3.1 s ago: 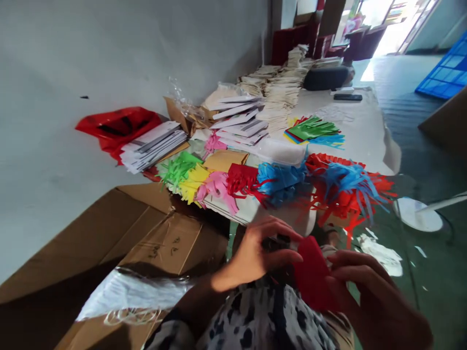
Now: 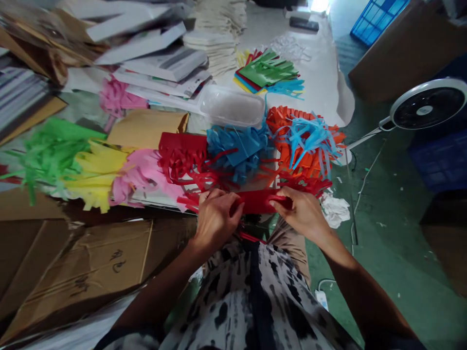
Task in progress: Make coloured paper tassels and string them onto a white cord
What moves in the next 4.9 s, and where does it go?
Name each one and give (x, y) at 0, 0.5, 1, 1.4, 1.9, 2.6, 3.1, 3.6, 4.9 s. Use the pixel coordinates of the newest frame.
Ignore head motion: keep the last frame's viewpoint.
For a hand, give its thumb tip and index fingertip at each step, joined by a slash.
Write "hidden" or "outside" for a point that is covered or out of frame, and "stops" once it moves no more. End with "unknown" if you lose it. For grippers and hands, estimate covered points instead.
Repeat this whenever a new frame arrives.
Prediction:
red fringed paper tassel: (256, 201) (256, 201) (262, 200) (255, 199) (237, 200) (259, 207) (258, 206) (253, 206) (265, 203)
left hand: (243, 203)/(240, 205) (242, 203)/(239, 204) (254, 215)/(261, 201) (263, 229)/(267, 209) (200, 213)/(204, 215) (251, 216)/(257, 212) (240, 203)/(234, 207) (244, 202)/(247, 197) (263, 210)/(261, 209)
right hand: (273, 201)/(276, 201) (272, 196)/(276, 194) (271, 194)/(275, 195) (279, 195)/(277, 188) (277, 211)/(265, 204) (271, 216)/(268, 212) (276, 205)/(280, 207) (272, 215)/(260, 209) (271, 208)/(269, 207)

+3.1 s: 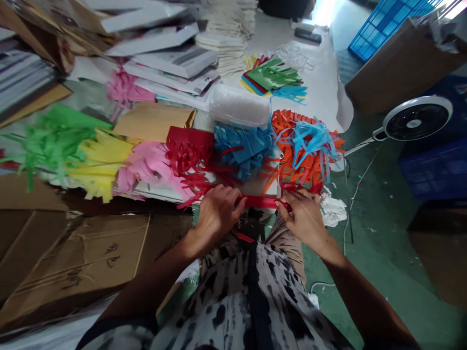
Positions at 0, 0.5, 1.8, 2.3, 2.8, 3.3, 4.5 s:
red fringed paper tassel: (260, 202) (256, 202) (268, 200) (260, 199) (259, 199) (250, 199) (262, 197)
left hand: (243, 199)/(238, 203) (248, 198)/(250, 193) (266, 206)/(263, 205) (246, 196)/(241, 198) (248, 195)/(249, 192) (225, 198)/(232, 199) (252, 195)/(245, 196)
right hand: (277, 202)/(281, 205) (274, 211)/(263, 205) (274, 205)/(271, 204) (275, 200)/(277, 202) (274, 198)/(277, 194) (280, 206)/(274, 202) (274, 195)/(276, 198)

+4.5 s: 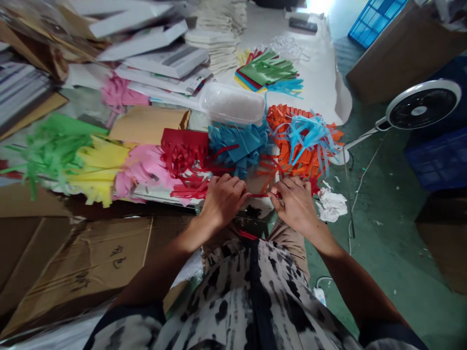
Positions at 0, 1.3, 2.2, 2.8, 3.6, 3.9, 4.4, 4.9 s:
red fringed paper tassel: (259, 195) (263, 230) (280, 223) (229, 195) (222, 192) (232, 195) (245, 199) (282, 205)
left hand: (249, 194)/(242, 195) (251, 225)/(253, 224) (275, 184)/(271, 185) (245, 171)/(242, 175) (216, 186)/(217, 181) unknown
right hand: (272, 193)/(274, 195) (267, 221)/(263, 224) (280, 171)/(274, 173) (248, 166)/(244, 162) (231, 114)/(237, 111) (236, 103)/(234, 107) (251, 204)/(244, 204) (270, 205)/(265, 208)

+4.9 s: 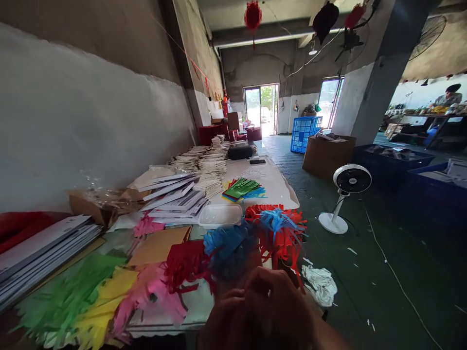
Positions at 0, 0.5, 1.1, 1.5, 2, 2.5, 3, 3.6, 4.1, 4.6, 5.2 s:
red fringed paper tassel: (244, 282) (247, 285) (251, 286) (252, 312) (265, 316) (271, 193) (268, 220) stops
red fringed paper sheet: hidden hidden hidden hidden hidden hidden (189, 262) (174, 278) (178, 282) stops
thin white cord: hidden hidden (255, 297) (257, 310) (257, 299) (258, 212) (222, 244) (296, 259) (302, 273) hidden hidden
left hand: (246, 304)/(246, 306) (253, 300)/(254, 307) (255, 309)/(254, 306) (258, 322)/(253, 311) (254, 324)/(264, 342) (179, 280)/(185, 280) (180, 251)/(178, 246) (160, 277)/(163, 277) (166, 284)/(169, 282) (164, 286)/(165, 283) (170, 286)/(168, 281)
right hand: (251, 293)/(247, 297) (252, 290)/(253, 303) (257, 294)/(256, 303) (261, 318)/(259, 313) (260, 315)/(260, 312) (262, 216)/(257, 209) (215, 244)/(212, 245) (290, 262)/(298, 259) (295, 277)/(306, 269) (186, 281)/(192, 280) (183, 280)/(179, 281)

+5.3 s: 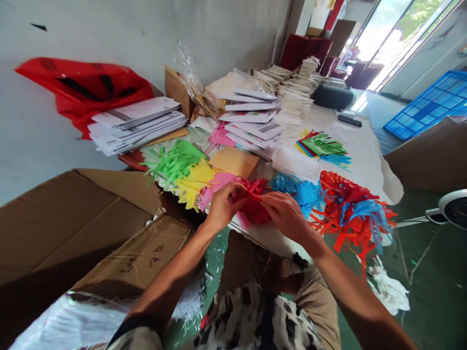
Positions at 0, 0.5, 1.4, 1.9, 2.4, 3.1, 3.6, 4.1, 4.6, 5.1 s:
red fringed paper sheet: (253, 199) (257, 198) (261, 201) (298, 181) (319, 210) (370, 278) (347, 269) (324, 224) (306, 247) (304, 244)
left hand: (247, 198)/(246, 194) (249, 190)/(246, 191) (259, 187)/(256, 187) (232, 164)/(231, 165) (252, 179)/(251, 173) (365, 280)/(352, 273) (345, 269)/(331, 263) (289, 210)/(294, 207) (296, 275)/(311, 264) (295, 244)/(290, 245)
right hand: (261, 202)/(253, 201) (268, 195)/(260, 196) (272, 195)/(264, 196) (351, 186)/(340, 190) unknown

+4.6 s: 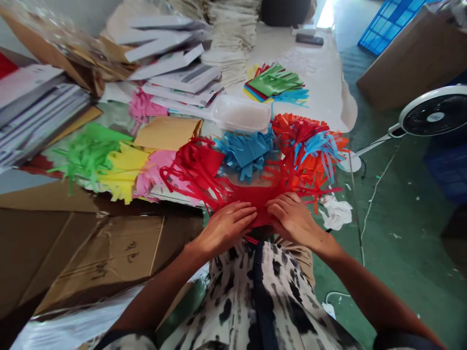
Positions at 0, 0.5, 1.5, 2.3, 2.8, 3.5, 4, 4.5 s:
red fringed paper sheet: (259, 202) (256, 201) (259, 199) (251, 199) (263, 196) (255, 193) stops
left hand: (251, 230)/(262, 217) (245, 204)/(242, 206) (245, 198)/(253, 186) (228, 211)/(233, 211) (261, 208)/(264, 202) (242, 191)/(234, 197) (242, 190)/(235, 194) (228, 198)/(241, 200)
right hand: (269, 216)/(265, 214) (274, 202)/(278, 210) (271, 197)/(276, 201) (278, 213)/(270, 208) (275, 205)/(273, 204) (273, 192)/(276, 197) (273, 190)/(276, 192) (283, 204)/(271, 197)

